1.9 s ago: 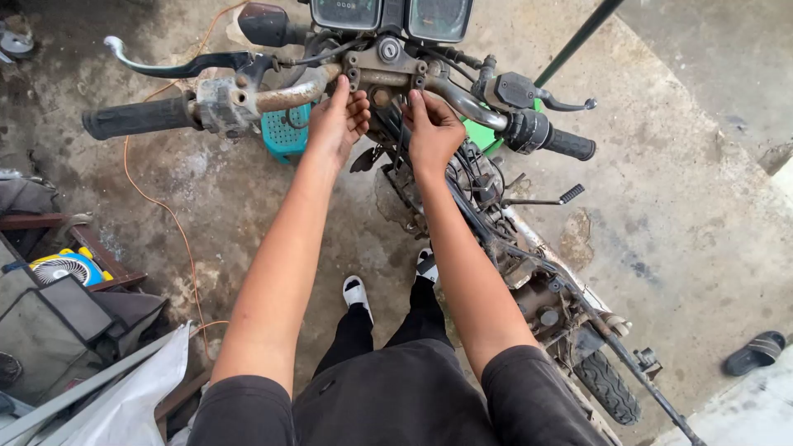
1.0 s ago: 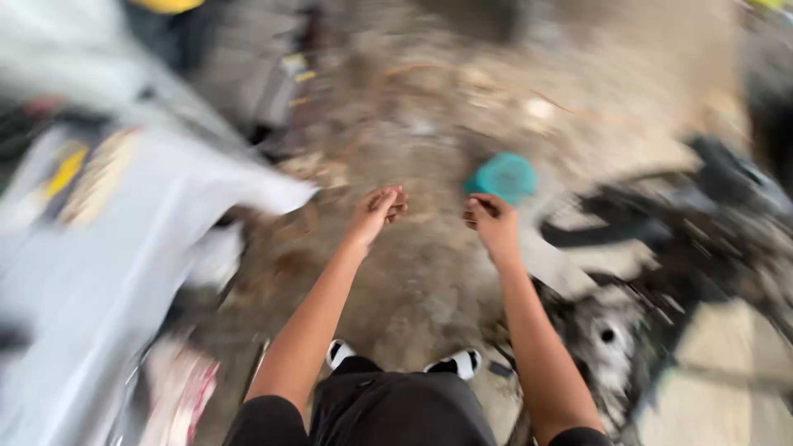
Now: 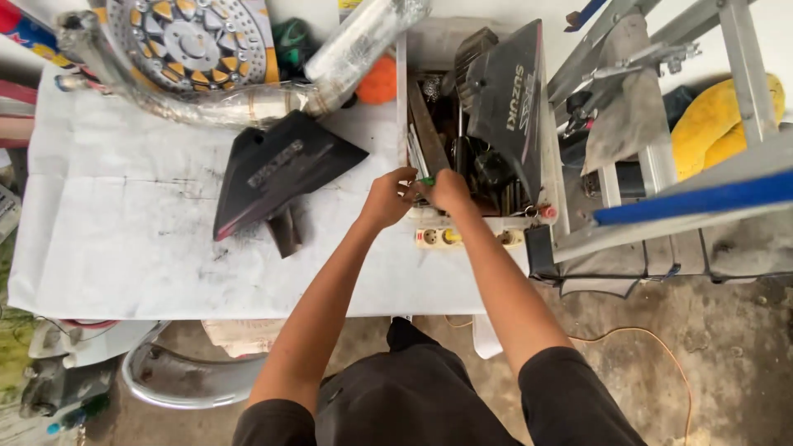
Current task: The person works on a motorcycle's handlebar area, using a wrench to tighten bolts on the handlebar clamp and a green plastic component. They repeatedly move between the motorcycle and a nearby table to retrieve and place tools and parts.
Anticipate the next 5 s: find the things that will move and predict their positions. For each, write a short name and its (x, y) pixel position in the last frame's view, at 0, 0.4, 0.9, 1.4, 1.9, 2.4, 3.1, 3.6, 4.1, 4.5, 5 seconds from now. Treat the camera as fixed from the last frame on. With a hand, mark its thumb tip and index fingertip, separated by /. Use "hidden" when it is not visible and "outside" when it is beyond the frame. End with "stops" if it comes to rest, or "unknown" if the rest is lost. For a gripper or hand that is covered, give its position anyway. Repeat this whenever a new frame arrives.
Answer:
hex key set in green holder: (424, 177) (434, 169) (599, 369) outside outside outside outside outside outside outside outside
left hand: (417, 185)/(416, 171) (429, 167)/(432, 150) (540, 341)/(554, 314) outside outside outside outside outside outside outside outside
right hand: (416, 183)/(435, 188) (424, 174)/(433, 176) (584, 381)/(600, 349) outside outside outside outside outside outside outside outside

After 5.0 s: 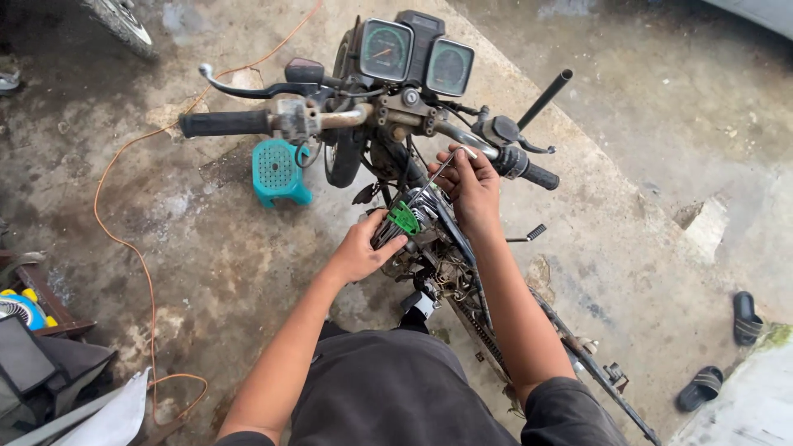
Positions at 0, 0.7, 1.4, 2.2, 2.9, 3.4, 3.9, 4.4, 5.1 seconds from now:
hex key set in green holder: (400, 222) (125, 252) (179, 137) (280, 176) (265, 171) stops
thin silver hex key: (439, 172) (145, 192) (232, 98) (277, 202) (232, 224) (311, 249) (378, 184) (383, 143) (387, 152)
left hand: (405, 237)/(398, 218) (127, 261)/(142, 255) (173, 147)/(180, 148) (268, 184)/(272, 177) (227, 173)/(236, 166) (300, 221)/(313, 218) (369, 190)/(381, 193) (371, 159)/(383, 160) (384, 165)/(392, 159)
right hand: (461, 153)/(451, 148) (143, 167)/(145, 167) (247, 58)/(245, 61) (297, 182)/(297, 183) (255, 199)/(253, 197) (330, 231)/(335, 232) (397, 150)/(396, 153) (388, 115)/(389, 120) (384, 119)/(384, 122)

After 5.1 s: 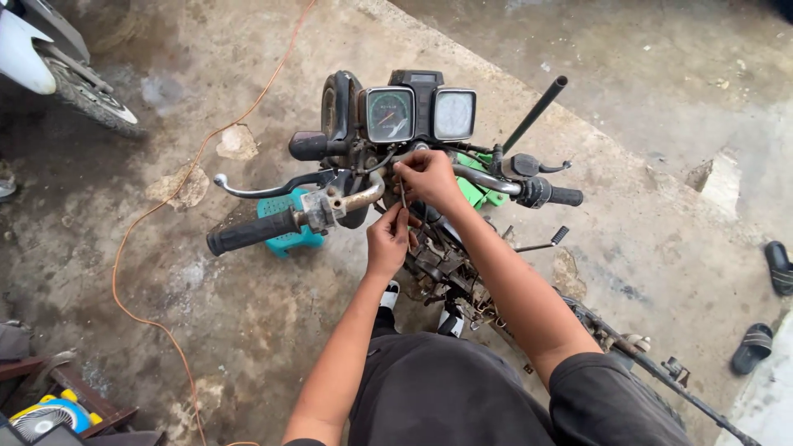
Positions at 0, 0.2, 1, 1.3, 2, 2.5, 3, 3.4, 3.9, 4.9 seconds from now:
hex key set in green holder: (273, 219) (273, 219) (273, 219) (273, 219) (273, 219) (273, 219) (285, 222) (204, 189) (73, 134) (191, 320)
thin silver hex key: (403, 196) (412, 196) (394, 201) (364, 223) (249, 247) (283, 232) (292, 240) (222, 174) outside (111, 375)
left hand: (402, 210)/(408, 201) (418, 208)/(424, 200) (387, 220)/(394, 215) (346, 247)/(354, 245) (226, 261)/(234, 258) (258, 226)/(258, 223) (279, 227)/(276, 222) (198, 198)/(194, 193) (52, 149)/(55, 135) (175, 327)/(178, 342)
right hand: (393, 166)/(393, 167) (399, 165)/(399, 164) (398, 172)/(397, 176) (373, 205)/(371, 208) (255, 233)/(260, 234) (299, 219)/(299, 220) (306, 225)/(305, 225) (241, 157)/(240, 156) outside (135, 364)/(108, 357)

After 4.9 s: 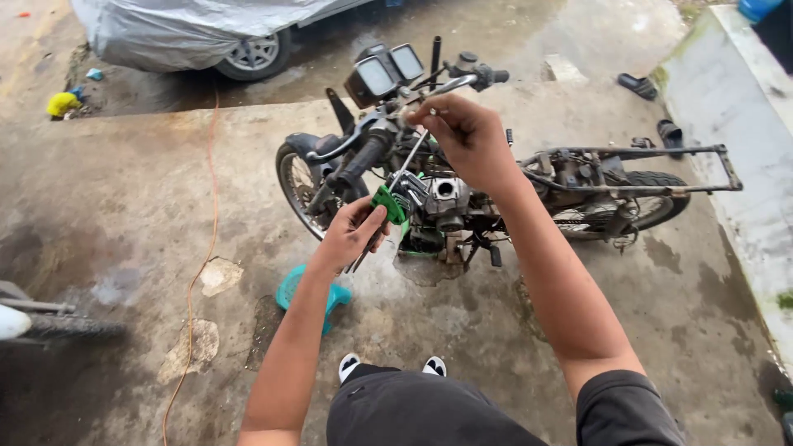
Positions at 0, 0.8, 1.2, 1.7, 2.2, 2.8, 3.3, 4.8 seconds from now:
hex key set in green holder: (383, 213) (461, 152) (471, 113) (472, 99) (487, 101) (496, 105) (497, 120) outside
thicker silver hex key: hidden hidden hidden hidden hidden (470, 88) (448, 84) outside
left hand: (384, 207)/(390, 221) (456, 157)/(464, 161) (479, 119)/(475, 116) (473, 109)/(456, 103) (477, 103)/(473, 104) (477, 95)/(476, 101) (477, 111)/(477, 119) outside
right hand: (426, 119)/(415, 112) (482, 136)/(476, 117) (478, 108)/(472, 104) (464, 91)/(468, 104) (481, 90)/(475, 92) (466, 74)/(459, 78) (438, 50)/(430, 55) outside

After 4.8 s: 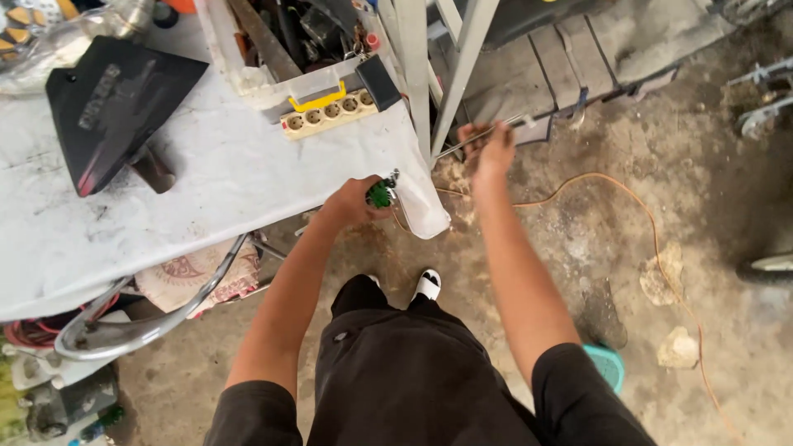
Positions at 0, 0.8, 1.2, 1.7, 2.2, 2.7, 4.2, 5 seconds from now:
hex key set in green holder: (380, 193) (352, 152) stops
thicker silver hex key: (477, 138) (565, 287) outside outside outside outside outside outside
left hand: (389, 211)/(382, 183) (507, 235)/(488, 219) outside outside outside outside outside outside
right hand: (503, 123)/(498, 123) (588, 289)/(584, 283) outside outside outside outside outside outside

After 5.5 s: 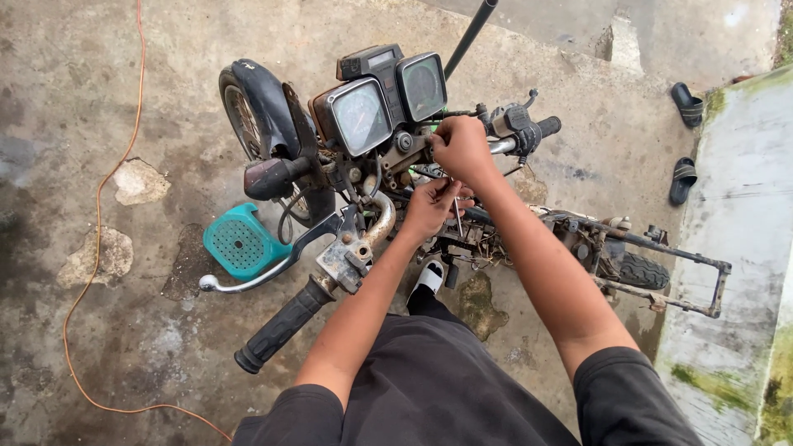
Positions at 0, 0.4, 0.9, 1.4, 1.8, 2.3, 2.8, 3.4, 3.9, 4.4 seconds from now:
thicker silver hex key: (455, 204) (455, 210) (453, 210) (452, 214) (450, 208) (448, 199) (446, 190) hidden hidden hidden
left hand: (460, 182)/(465, 184) (458, 185)/(464, 184) (455, 185)/(462, 186) (449, 188)/(453, 185) (426, 184)/(426, 184) (442, 201)/(449, 191) (453, 199)/(447, 192) outside outside outside
right hand: (433, 138)/(433, 140) (434, 136)/(434, 139) (429, 139)/(432, 142) (432, 140)/(440, 154) (429, 137)/(436, 152) (426, 133)/(432, 147) (439, 139)/(438, 150) outside outside outside

